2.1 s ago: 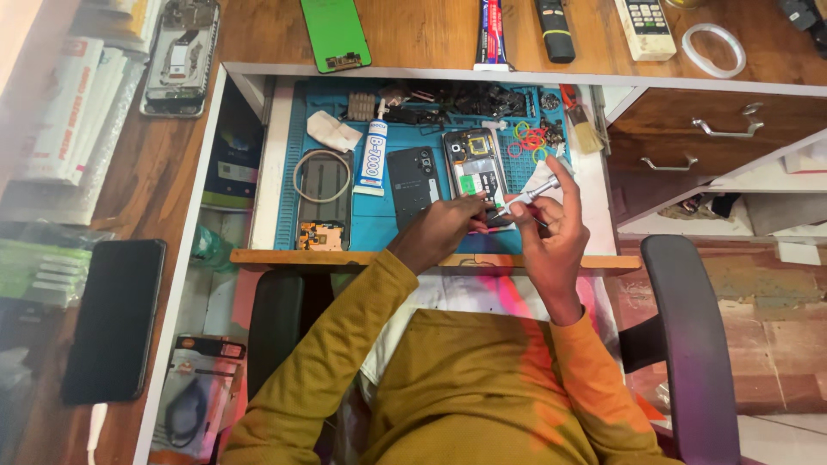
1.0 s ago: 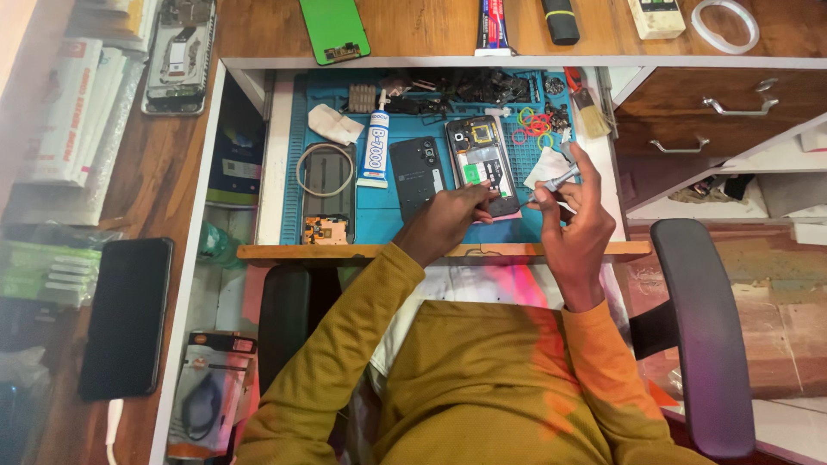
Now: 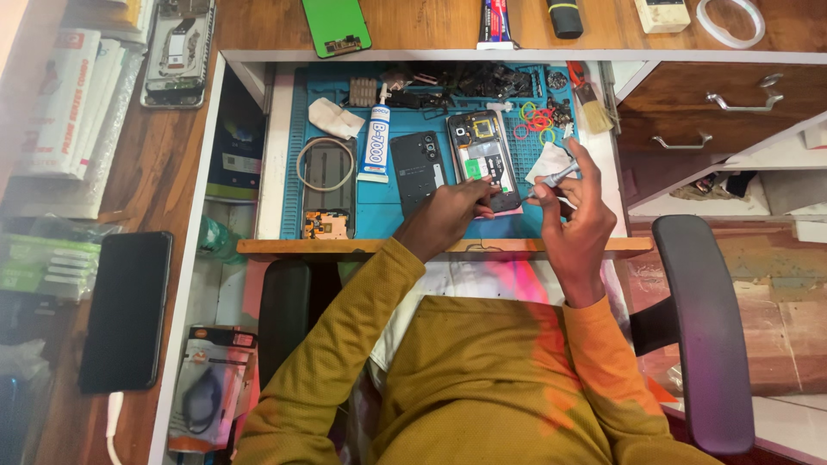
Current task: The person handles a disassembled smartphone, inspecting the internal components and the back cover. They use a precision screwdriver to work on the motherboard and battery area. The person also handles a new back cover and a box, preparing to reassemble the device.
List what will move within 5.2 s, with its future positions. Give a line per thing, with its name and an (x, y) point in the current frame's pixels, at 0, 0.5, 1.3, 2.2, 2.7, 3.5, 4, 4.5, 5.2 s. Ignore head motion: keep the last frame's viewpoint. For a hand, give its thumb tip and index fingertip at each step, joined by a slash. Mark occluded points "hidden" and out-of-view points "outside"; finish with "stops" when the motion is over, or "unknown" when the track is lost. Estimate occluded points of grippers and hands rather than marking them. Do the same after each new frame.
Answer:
silver precision screwdriver: (553, 181) (549, 179) (545, 177) (539, 177) (541, 179) (530, 181) (541, 178) (529, 183) (531, 182)
left hand: (476, 201)/(493, 184) (478, 204)/(495, 184) (480, 203)/(495, 188) (481, 202)/(496, 184) (483, 203)/(496, 186) (491, 210)/(491, 190) (486, 209)/(492, 187) (475, 200)/(492, 184) (476, 205)/(494, 187)
right hand: (538, 182)/(573, 139) (541, 188)/(539, 156) (537, 191)/(545, 151) (529, 187)/(535, 152) (527, 183)/(538, 151) (534, 186)/(537, 154) (525, 183)/(550, 142) (513, 188)/(550, 144) (512, 188)/(551, 146)

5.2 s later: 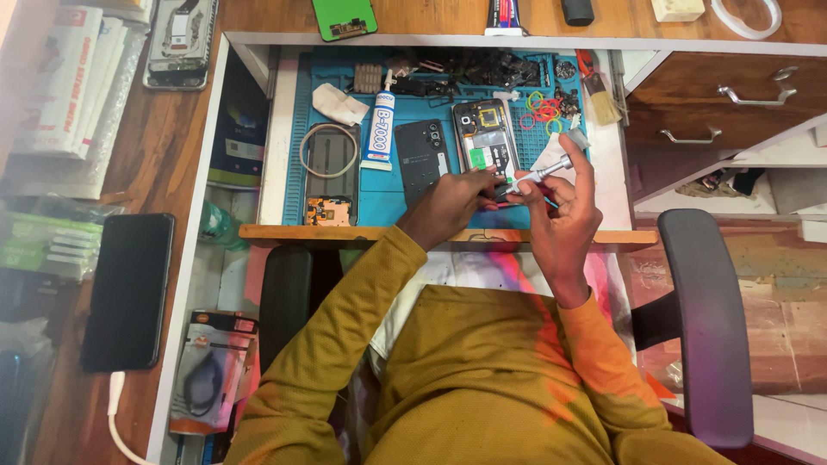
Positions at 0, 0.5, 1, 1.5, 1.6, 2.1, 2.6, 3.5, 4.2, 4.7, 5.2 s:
silver precision screwdriver: (540, 173) (551, 174) (555, 165) (545, 164) (544, 164) (550, 167) (550, 169) (549, 169) (545, 170) (537, 175) (537, 175)
right hand: (521, 180)/(562, 137) (537, 175)/(582, 133) (530, 163)/(577, 127) (519, 164)/(562, 125) (519, 163)/(562, 124) (532, 170)/(570, 127) (535, 182)/(575, 129) (532, 180)/(575, 128) (529, 182)/(571, 127) (523, 190)/(555, 133) (523, 190)/(554, 134)

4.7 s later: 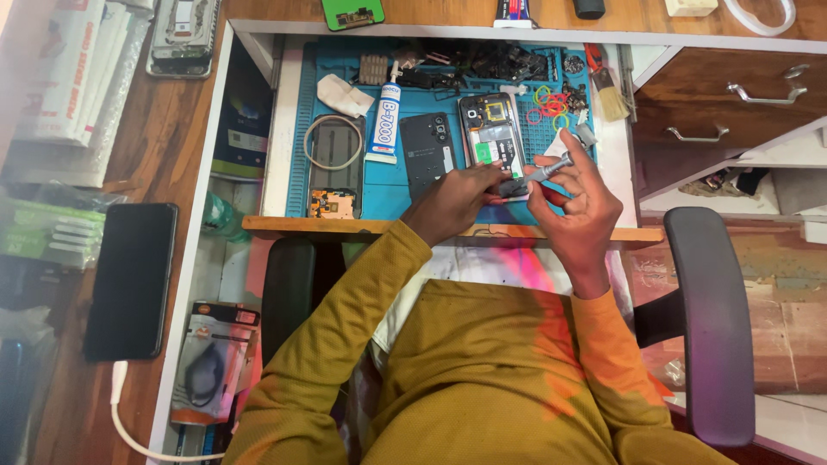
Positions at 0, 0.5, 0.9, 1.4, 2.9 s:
left hand: (494, 196)/(506, 173) (491, 196)/(505, 174) (491, 195)/(504, 174) (494, 197)/(504, 175) (481, 172)/(482, 170)
right hand: (530, 187)/(565, 129) (530, 187)/(564, 130) (531, 186)/(567, 130) (527, 189)/(553, 136) (527, 186)/(533, 140)

